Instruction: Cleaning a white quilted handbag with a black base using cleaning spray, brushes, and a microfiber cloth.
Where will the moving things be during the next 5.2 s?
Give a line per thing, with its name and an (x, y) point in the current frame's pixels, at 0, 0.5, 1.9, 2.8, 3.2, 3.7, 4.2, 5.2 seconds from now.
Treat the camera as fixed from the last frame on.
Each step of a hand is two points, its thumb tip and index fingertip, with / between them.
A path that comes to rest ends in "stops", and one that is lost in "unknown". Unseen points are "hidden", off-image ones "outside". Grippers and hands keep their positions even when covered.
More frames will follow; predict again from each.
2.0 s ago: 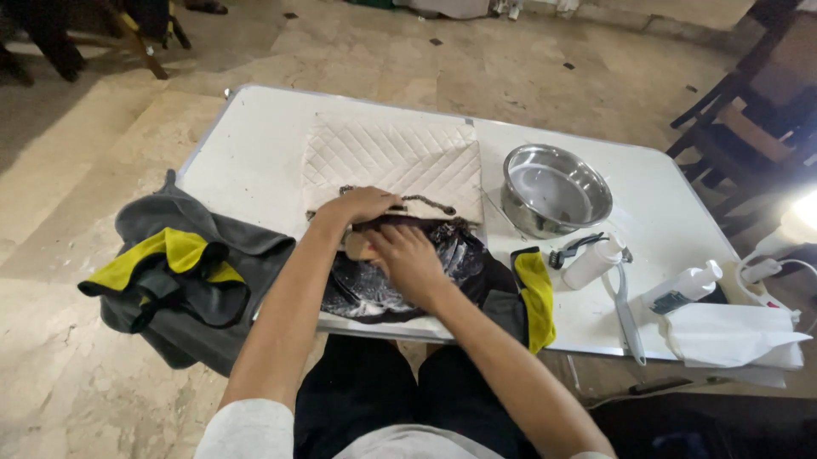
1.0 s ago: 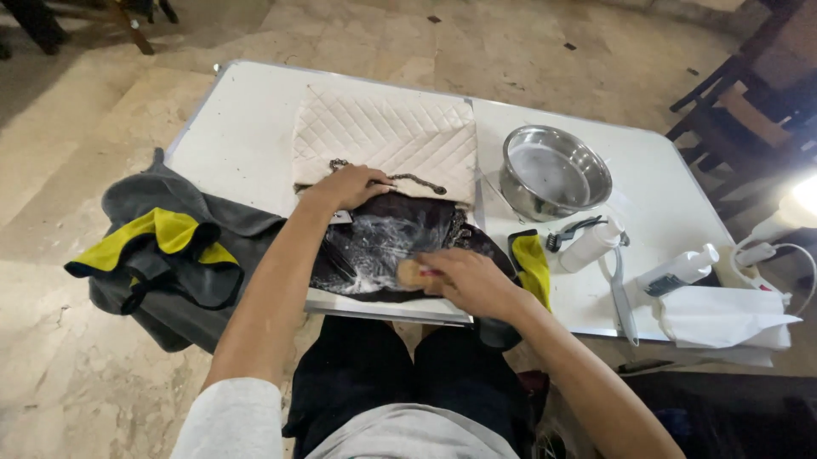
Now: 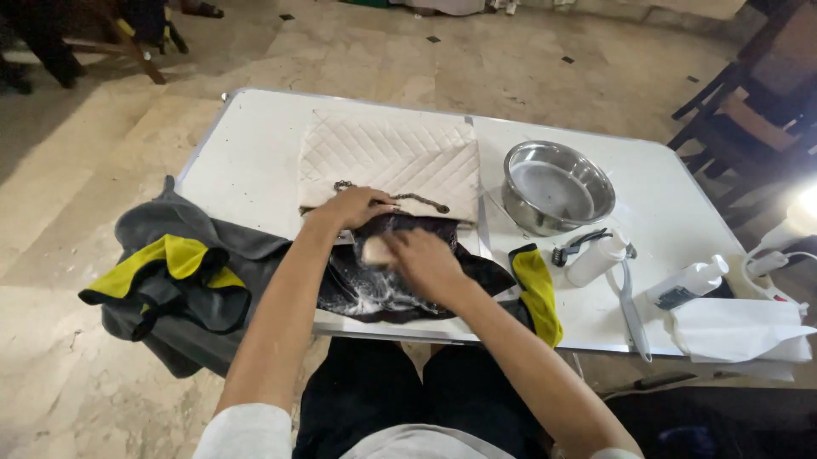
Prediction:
wooden scrub brush: (380, 251) (563, 283) (594, 300) stops
small yellow and gray microfiber cloth: (536, 297) (536, 297) (431, 245) (385, 228) (374, 284) (422, 232) (400, 277) (360, 307)
white quilted handbag with black lining: (391, 204) (393, 203) (379, 190) (387, 197) stops
left hand: (392, 204)/(392, 202) (391, 204)/(394, 200) (408, 212)/(420, 202) (335, 213)/(352, 200) stops
right hand: (390, 264)/(384, 238) (553, 303)/(586, 275) (457, 232)/(478, 217) (382, 232)/(384, 212) (375, 315)/(362, 299) (420, 232)/(422, 215) (413, 239)/(405, 229) (359, 299)/(350, 270)

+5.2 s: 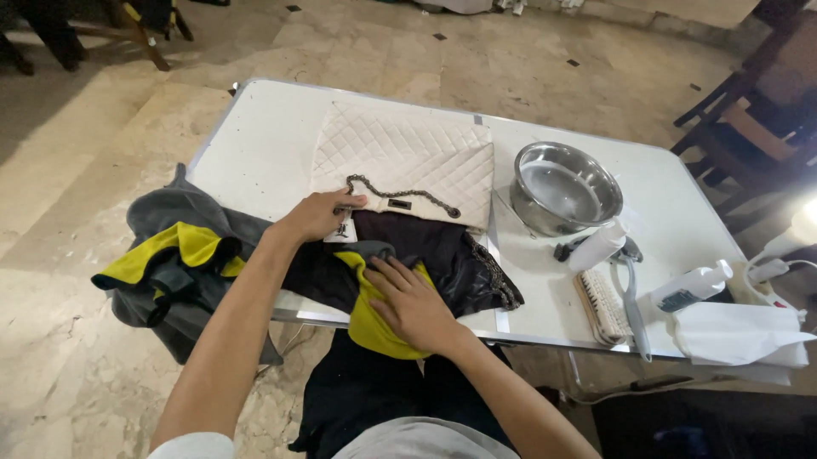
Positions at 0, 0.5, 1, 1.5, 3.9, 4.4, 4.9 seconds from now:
small yellow and gray microfiber cloth: (379, 306) (478, 305) (334, 290) (456, 303) (515, 277) stops
white quilted handbag with black lining: (402, 204) (402, 206) (403, 207) (402, 207) (430, 199) stops
left hand: (343, 213)/(366, 204) (343, 214)/(365, 203) (341, 217)/(369, 203) (342, 214)/(366, 204) (309, 241)/(306, 207) (409, 195)/(405, 143) (431, 175)/(431, 122)
right hand: (372, 298)/(364, 270) (491, 278)/(489, 260) (332, 297)/(327, 278) (456, 296)/(461, 268) unknown

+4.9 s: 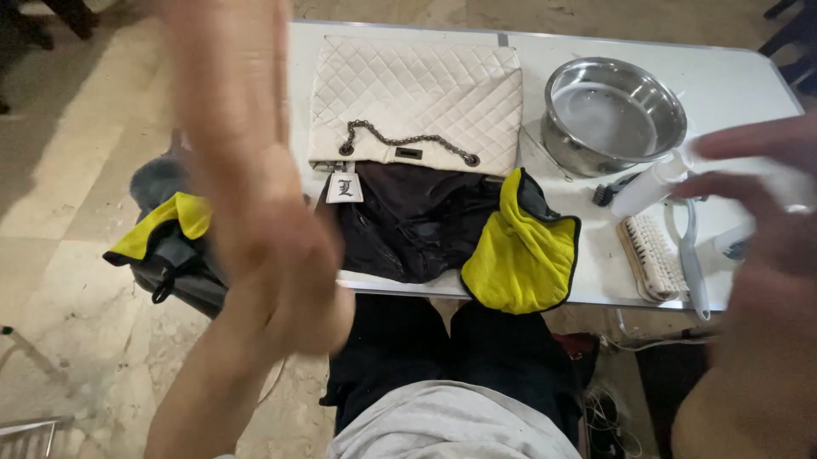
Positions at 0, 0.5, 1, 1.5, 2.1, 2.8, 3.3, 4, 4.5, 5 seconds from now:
small yellow and gray microfiber cloth: (521, 247) (469, 249) (356, 260) (466, 224) (364, 244) (461, 212) (492, 200) (434, 210) (392, 242) (362, 260)
left hand: (416, 120)/(408, 46) (386, 161)/(386, 140) (381, 159)/(383, 144) stops
right hand: (615, 227)/(627, 178) (470, 240)/(466, 226) (360, 282)/(341, 262) (471, 207)/(463, 192) (364, 239)/(339, 217) (493, 247)/(472, 234) (500, 216)/(494, 196) (439, 219)/(428, 198) (398, 252)/(380, 232) (367, 270)/(343, 258)

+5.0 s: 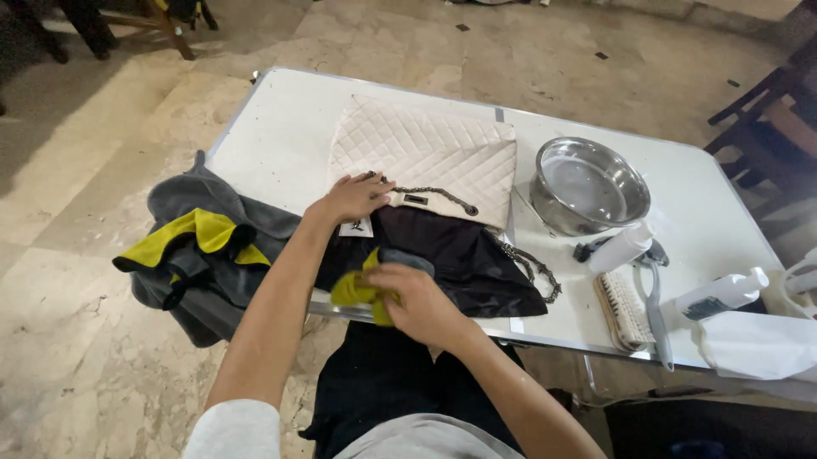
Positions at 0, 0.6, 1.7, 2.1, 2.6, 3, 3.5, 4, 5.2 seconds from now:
small yellow and gray microfiber cloth: (374, 283) (424, 240) (482, 257) (543, 249) (376, 243) (441, 245) (463, 275) (412, 287) (470, 278)
left hand: (390, 199)/(393, 186) (393, 198)/(395, 187) (391, 198)/(395, 185) (390, 198)/(393, 185) (390, 197)/(394, 185) (390, 198)/(394, 184) (389, 198)/(393, 185) (389, 199)/(393, 185) (360, 239)/(366, 223)
right hand: (380, 292)/(359, 278) (443, 262)/(418, 247) (482, 278)/(474, 267) (537, 260)/(533, 243) (380, 272)/(367, 256) (451, 275)/(433, 258) (472, 289)/(463, 268) (426, 313)/(411, 303) (481, 286)/(489, 259)

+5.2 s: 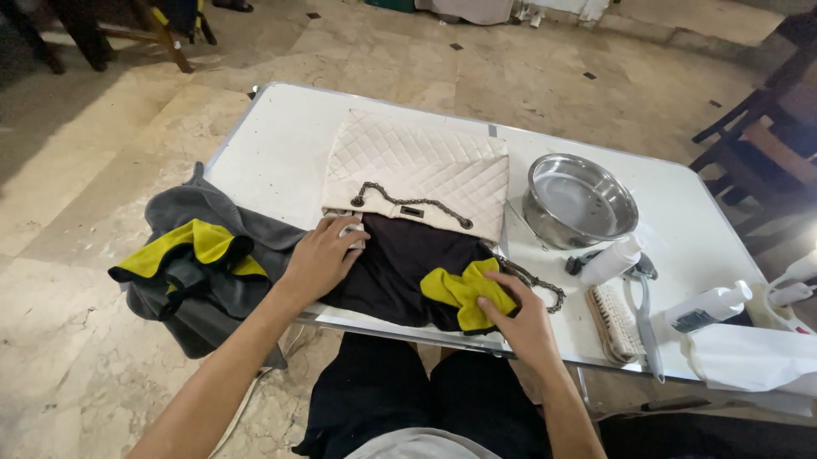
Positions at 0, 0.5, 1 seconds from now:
left hand: (358, 252)/(365, 237) (361, 308)/(364, 284) (369, 287)/(366, 283)
right hand: (478, 299)/(485, 273) (509, 276)/(498, 265) (468, 285)/(470, 283)

